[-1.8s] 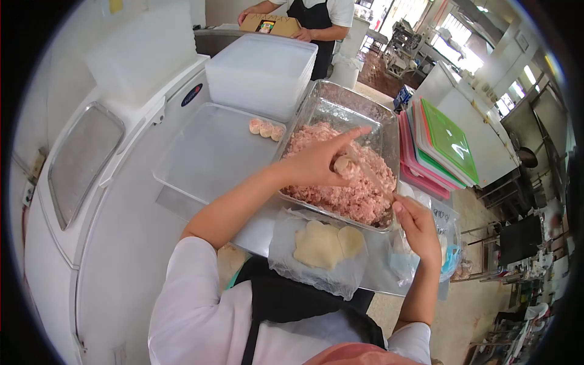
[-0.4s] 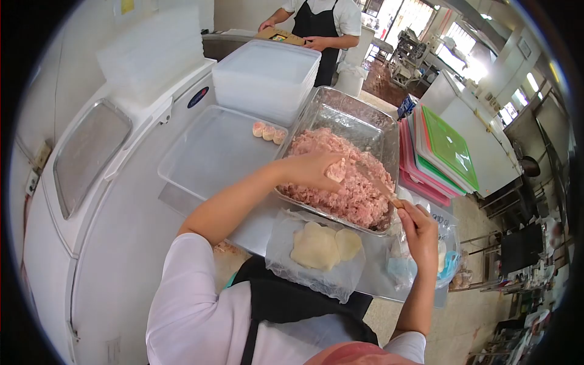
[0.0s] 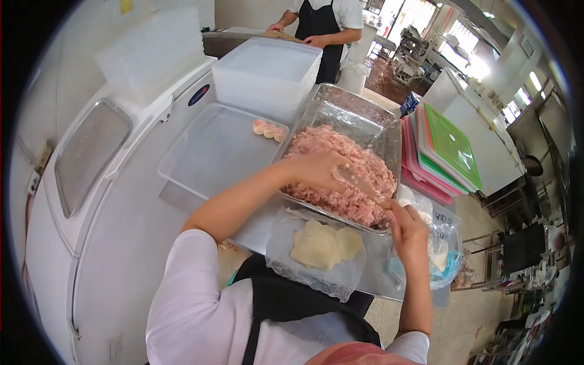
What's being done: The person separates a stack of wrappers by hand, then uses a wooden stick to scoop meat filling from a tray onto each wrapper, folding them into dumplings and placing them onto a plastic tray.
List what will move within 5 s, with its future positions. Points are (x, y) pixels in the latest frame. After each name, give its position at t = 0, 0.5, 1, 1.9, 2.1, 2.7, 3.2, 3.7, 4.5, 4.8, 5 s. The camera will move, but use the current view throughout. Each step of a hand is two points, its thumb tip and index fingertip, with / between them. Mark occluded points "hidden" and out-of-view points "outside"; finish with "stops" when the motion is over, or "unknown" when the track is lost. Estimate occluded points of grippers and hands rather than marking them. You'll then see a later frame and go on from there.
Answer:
wooden stick: (365, 188) (357, 191) (368, 186) (383, 170) (383, 171) (384, 175) (376, 170) (372, 172) (375, 219) (365, 218) (357, 216)
meat dumpling in round wrapper: (341, 173) (340, 178) (337, 174) (243, 117) (250, 119) stops
left hand: (342, 195)/(348, 173) (342, 197)/(349, 173) (339, 193)/(345, 170) (243, 124)/(239, 108) (251, 124)/(247, 111) (251, 127)/(250, 109) (328, 236)/(330, 229) (322, 252)/(329, 234) (315, 231)/(317, 224) stops
right hand: (388, 213)/(389, 202) (377, 213)/(376, 202) (387, 213)/(388, 201) (388, 199)/(378, 197) (387, 200)/(378, 198) (384, 200)/(378, 203) (383, 198)/(378, 208) (380, 199)/(378, 211) (388, 220)/(395, 223) (374, 226)/(381, 230) (364, 222)/(372, 227)

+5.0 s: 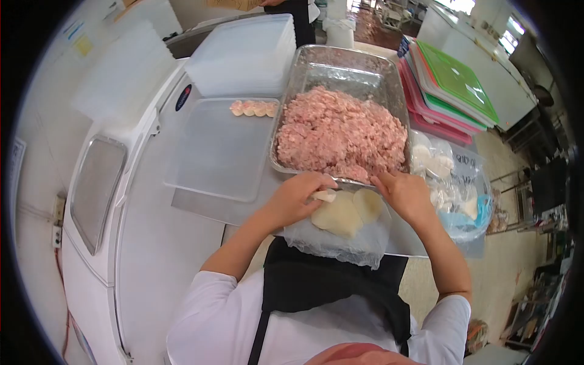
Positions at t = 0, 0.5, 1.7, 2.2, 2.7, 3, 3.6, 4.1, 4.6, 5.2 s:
wooden stick: (369, 175) (378, 163) (353, 126) (362, 133) (361, 129) (381, 139) (365, 142) (358, 145) (352, 137) (382, 129)
meat dumpling in round wrapper: (325, 195) (322, 173) (311, 115) (327, 121) (322, 116) (324, 123) (329, 128) (325, 134) (307, 120) (218, 110)
left hand: (322, 203)/(323, 192) (327, 167)/(322, 160) (284, 86)/(317, 93) (343, 141)/(343, 100) (340, 135)/(331, 111) (331, 141)/(330, 105) (337, 144)/(329, 127) (335, 156)/(336, 130) (317, 137)/(316, 116) (222, 114)/(212, 101)
right hand: (377, 180)/(388, 184) (383, 164)/(386, 177) (387, 153)/(386, 140) (393, 161)/(390, 154) (389, 156)/(389, 143) (403, 160)/(401, 149) (385, 159)/(385, 148) (390, 168)/(388, 153) (378, 159)/(376, 149) (393, 154)/(383, 155)

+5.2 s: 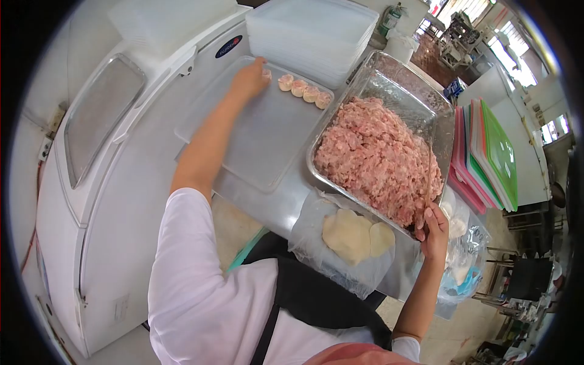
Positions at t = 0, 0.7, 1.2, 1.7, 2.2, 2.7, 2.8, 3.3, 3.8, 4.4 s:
wooden stick: (429, 178) (422, 188) (413, 211) (430, 216) (413, 224) (424, 230) (419, 232) (401, 211) (400, 209) (425, 207)
meat dumpling in round wrapper: (266, 76) (278, 79) stops
meat dumpling in round wrapper: hidden hidden hidden hidden hidden hidden (365, 254) (363, 227) (373, 221) (391, 184)
left hand: (268, 81)/(262, 63) (280, 84)/(276, 74) (336, 180)/(342, 164) (342, 242)/(348, 231) (350, 219)/(357, 214) (371, 250)/(374, 244) (372, 255)/(375, 248) (363, 222)/(363, 217) (372, 212)/(375, 207) (388, 164)/(396, 164)
right hand: (428, 207)/(418, 202) (422, 209)/(418, 202) (435, 224)/(436, 220) (438, 225)/(441, 228) (422, 230)/(429, 234) (438, 238)/(444, 244) (429, 242)/(436, 248) (407, 228)/(412, 228) (388, 223)/(385, 222) (424, 219)/(409, 215)

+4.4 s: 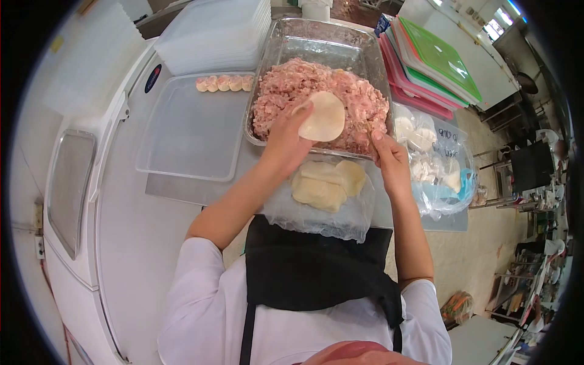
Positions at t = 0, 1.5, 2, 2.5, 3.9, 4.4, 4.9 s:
wooden stick: (368, 123) (344, 104) (369, 115) (348, 117) (354, 105) (351, 111) (368, 103)
meat dumpling in round wrapper: (321, 117) (307, 84) (328, 85) (314, 96) (315, 97) (221, 67) (193, 84)
left hand: (307, 100)/(318, 98) (297, 59)/(310, 62) (338, 104)/(349, 72) (327, 109)/(321, 94) (327, 119)/(323, 99) (234, 80)/(227, 67) (196, 85)/(186, 73)
right hand: (371, 134)/(358, 138) (376, 129)/(376, 119) (394, 142)/(389, 133) (374, 138)/(373, 124) (392, 132)/(390, 118) (374, 134)/(367, 131) (380, 131)/(369, 131)

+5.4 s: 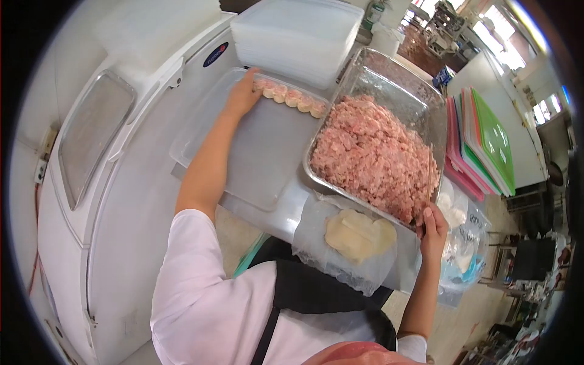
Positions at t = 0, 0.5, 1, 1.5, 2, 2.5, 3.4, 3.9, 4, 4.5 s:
wooden stick: (430, 178) (421, 204) (421, 224) (399, 215) (389, 205) (392, 193) (410, 197) (399, 170) (422, 151) (396, 181)
meat dumpling in round wrapper: hidden (385, 238) (385, 238) (388, 242) (390, 240) (387, 250) (378, 155) (374, 135) (392, 144) (372, 161)
left hand: (261, 91)/(257, 68) (311, 130)/(320, 97) (346, 232)/(353, 224) (380, 248)/(383, 243) (375, 251)/(379, 245) (401, 240)/(397, 232) (358, 118)/(387, 123) (370, 105)/(384, 112) (381, 121)/(389, 116) (375, 176)/(380, 146)
right hand: (426, 209)/(418, 202) (441, 220)/(448, 219) (431, 229)/(440, 235) (413, 222)/(420, 226) (395, 213)/(401, 214) (408, 207)/(404, 208) (421, 222)/(424, 208) (421, 199)/(424, 182) (430, 195)/(428, 179) (415, 205)/(415, 188)

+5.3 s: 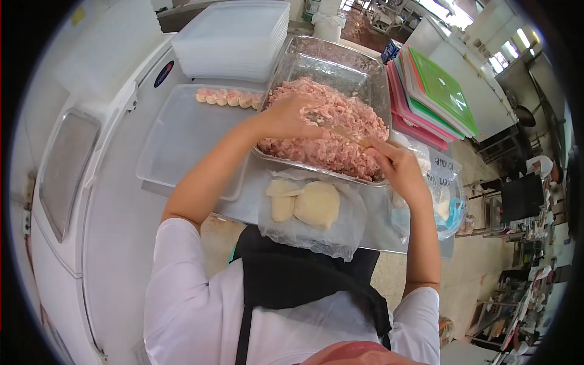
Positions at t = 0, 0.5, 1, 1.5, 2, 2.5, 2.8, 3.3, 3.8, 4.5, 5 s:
wooden stick: (345, 132) (351, 122) (336, 127) (341, 136) (347, 144) (367, 147) (381, 176) (362, 175) (344, 166) (373, 173) (365, 118)
meat dumpling in round wrapper: (313, 115) (300, 111) (282, 99) (188, 90) (195, 91) stops
round dough wrapper: hidden hidden hidden hidden hidden hidden (322, 205) (301, 204) (297, 180) (315, 175) (340, 127)
left hand: (321, 137)/(319, 102) (310, 131)/(307, 103) (293, 116)/(292, 93) (190, 92)/(182, 76) (205, 90)/(198, 70) (327, 203)/(336, 184) (315, 215)/(320, 203) (305, 206)/(307, 197) (299, 183)/(302, 178) (318, 181)/(323, 173) (319, 105)/(338, 104)
right hand: (369, 155)/(366, 142) (377, 151)/(374, 140) (361, 148)/(359, 137) (361, 160)/(355, 156) (359, 161)/(354, 154) (399, 151)/(404, 150) (390, 181)/(400, 185) (372, 180)/(381, 184) (364, 170)/(371, 174) (388, 174)/(393, 172) (379, 145)/(374, 140)

